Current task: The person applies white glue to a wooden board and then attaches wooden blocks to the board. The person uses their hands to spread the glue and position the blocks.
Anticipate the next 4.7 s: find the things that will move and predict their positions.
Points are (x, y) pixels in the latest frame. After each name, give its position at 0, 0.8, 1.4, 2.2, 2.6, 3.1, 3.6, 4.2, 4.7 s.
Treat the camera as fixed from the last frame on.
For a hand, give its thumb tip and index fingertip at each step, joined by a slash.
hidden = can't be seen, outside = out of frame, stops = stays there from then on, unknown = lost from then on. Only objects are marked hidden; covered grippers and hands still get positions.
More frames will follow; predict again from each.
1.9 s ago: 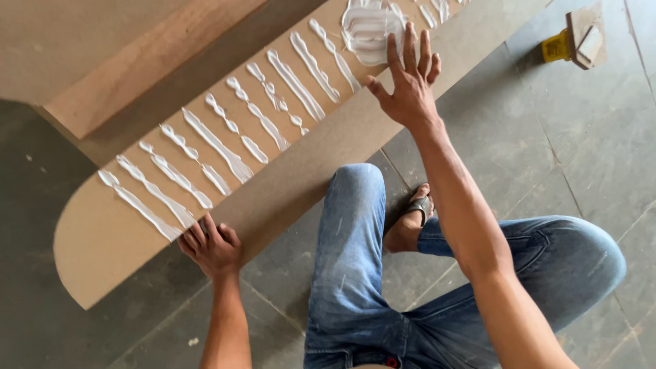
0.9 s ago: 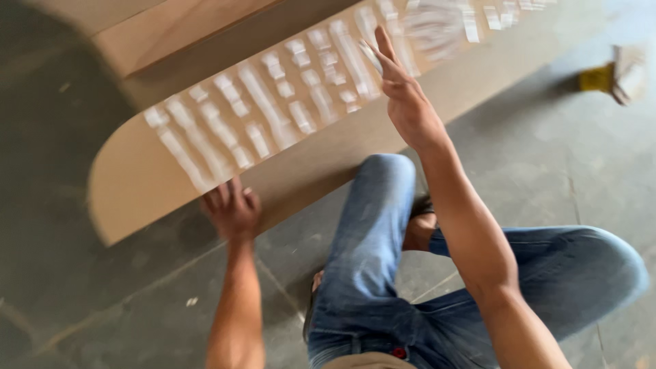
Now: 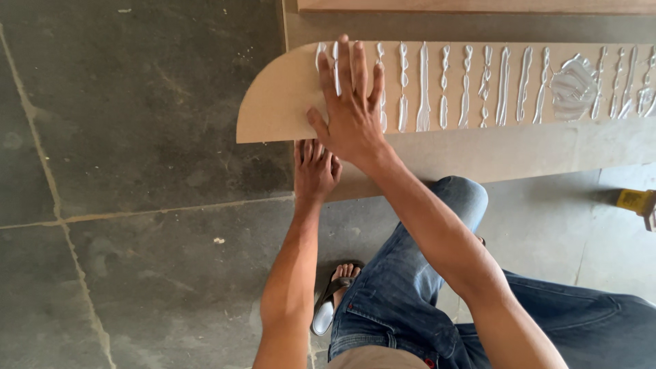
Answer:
yellow glue tub: (632, 201) (632, 201) (632, 201) (609, 195) (592, 203) (568, 215) (542, 227) (553, 224) (547, 222)
small square wooden cover with white patch: (651, 210) (651, 210) (651, 210) (639, 216) (594, 227) (568, 228) (547, 260) (554, 252) (554, 252)
left hand: (334, 157)/(329, 139) (336, 157)/(334, 129) (496, 175)/(495, 173) (569, 205)/(562, 205) (548, 214)/(545, 213) (519, 207)/(517, 217) (524, 213)/(514, 211) (517, 210)/(517, 216) (500, 203)/(500, 209)
right hand: (312, 112)/(326, 55) (358, 182)/(361, 137) (629, 225)/(632, 221) (622, 218)/(618, 218) (564, 242)/(563, 238) (512, 235)/(579, 246) (516, 262)/(558, 280) (515, 223)/(541, 223) (509, 252)/(520, 240)

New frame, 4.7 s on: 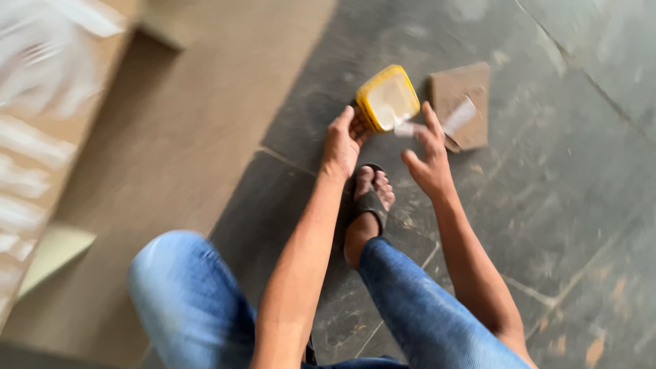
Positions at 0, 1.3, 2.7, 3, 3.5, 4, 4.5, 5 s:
yellow glue tub: (388, 98) (198, 191) (198, 191) (198, 191) (198, 191) (298, 167) outside outside
left hand: (347, 109)/(362, 108) (219, 131)/(225, 118) (226, 136)/(234, 136) (220, 135)/(230, 138) (221, 140)/(231, 131) (192, 194)/(204, 181) (109, 362)/outside (149, 338)/(117, 350)
right hand: (406, 156)/(407, 128) (84, 48)/outside (121, 140)/(25, 84) (177, 148)/(87, 105) (339, 133)/(377, 62) (356, 128)/(384, 45) (185, 314)/(99, 243) (130, 356)/(61, 340)

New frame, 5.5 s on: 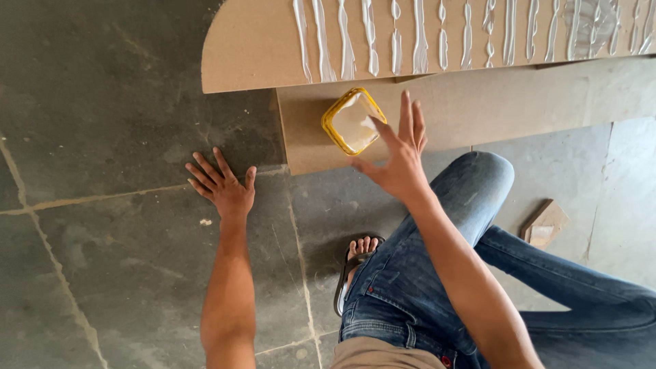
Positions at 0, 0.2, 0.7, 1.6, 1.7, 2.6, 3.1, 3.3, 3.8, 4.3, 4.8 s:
left hand: (253, 167)/(213, 151) (247, 160)/(212, 144) (227, 154)/(206, 135) (229, 154)/(208, 135) stops
right hand: (353, 163)/(370, 120) (374, 161)/(383, 127) (312, 74)/(296, 23) (298, 114)/(282, 58) (301, 125)/(285, 72) (265, 108)/(249, 37) (337, 170)/(343, 129) (364, 165)/(374, 126) (353, 173)/(364, 141) (233, 107)/(239, 33) (223, 112)/(229, 33)

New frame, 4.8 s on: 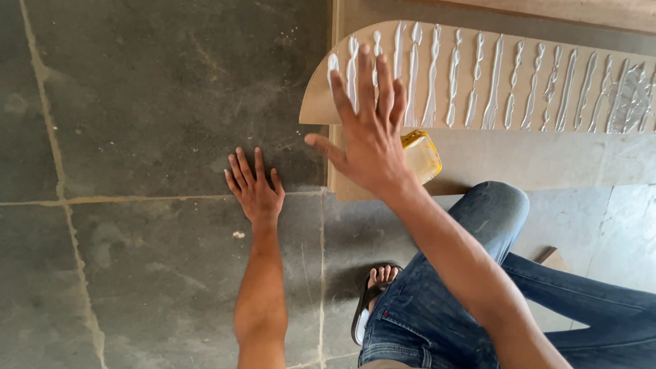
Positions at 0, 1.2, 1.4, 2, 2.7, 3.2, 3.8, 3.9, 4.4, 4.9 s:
left hand: (274, 170)/(256, 149) (272, 168)/(254, 147) (271, 168)/(251, 148) (273, 170)/(255, 149) (275, 170)/(257, 149) (275, 170)/(257, 149) (275, 168)/(256, 147) (275, 168)/(255, 147) (274, 167)/(251, 147) (384, 233)/(383, 226)
right hand: (307, 138)/(335, 69) (384, 193)/(411, 158) (395, 203)/(421, 169) (361, 173)/(363, 134) (322, 152)/(324, 97) (334, 158)/(327, 109) (380, 184)/(383, 135) (401, 154)/(420, 106) (495, 177)/(516, 132) (587, 165)/(626, 128)

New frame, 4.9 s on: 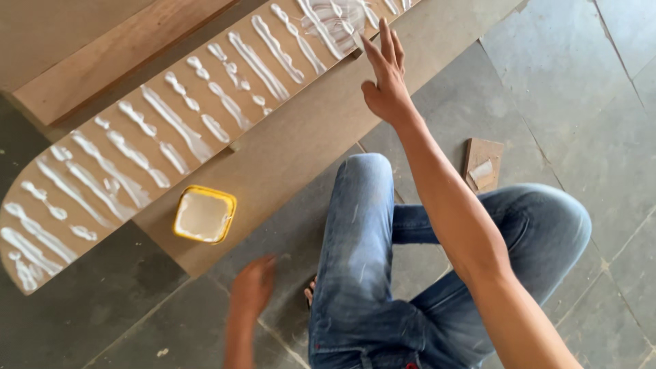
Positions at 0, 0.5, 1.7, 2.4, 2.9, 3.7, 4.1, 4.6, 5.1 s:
left hand: (270, 266)/(270, 259) (303, 146)/(297, 127) (296, 143)/(292, 122) (409, 69)/(410, 48) (407, 60)/(402, 42) (411, 61)/(408, 46) (351, 149)/(347, 140) (266, 240)/(249, 233) (279, 230)/(269, 210)
right hand: (373, 85)/(362, 37) (378, 64)/(356, 13) (445, 105)/(457, 69) (509, 11)/outside outside (500, 34)/(501, 8) (460, 91)/(481, 45) (406, 163)/(422, 129) (389, 142)/(397, 99)

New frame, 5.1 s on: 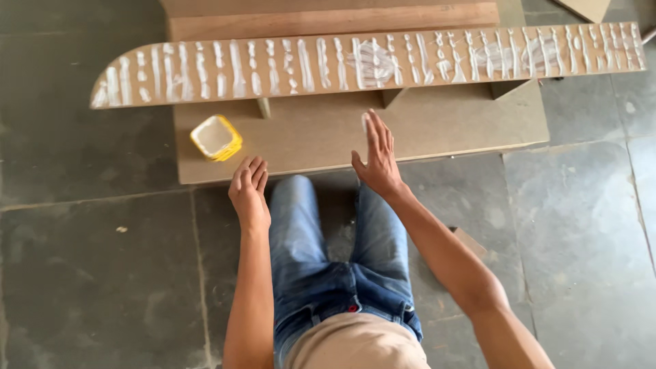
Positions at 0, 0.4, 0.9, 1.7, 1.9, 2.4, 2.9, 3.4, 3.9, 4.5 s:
long round-ended wooden board with dividers: (379, 62) (379, 62) (380, 65) (366, 79) (366, 77) (369, 78) (410, 69) (405, 80) (373, 86) (383, 79)
left hand: (246, 171)/(252, 160) (308, 117)/(313, 108) (294, 112)/(288, 100) (282, 124)/(278, 120) (270, 129)/(241, 129) (260, 118)/(250, 114) (290, 99)/(280, 96) (298, 93)/(294, 90) (302, 89)/(296, 93) (304, 128)/(282, 121)
right hand: (357, 155)/(369, 119) (399, 123)/(437, 115) (454, 111)/(442, 100) (401, 126)/(415, 109) (383, 108)/(396, 98) (391, 100)/(396, 94) (437, 109)/(440, 98) (435, 110)/(441, 114) (429, 111)/(439, 114) (424, 142)/(462, 126)

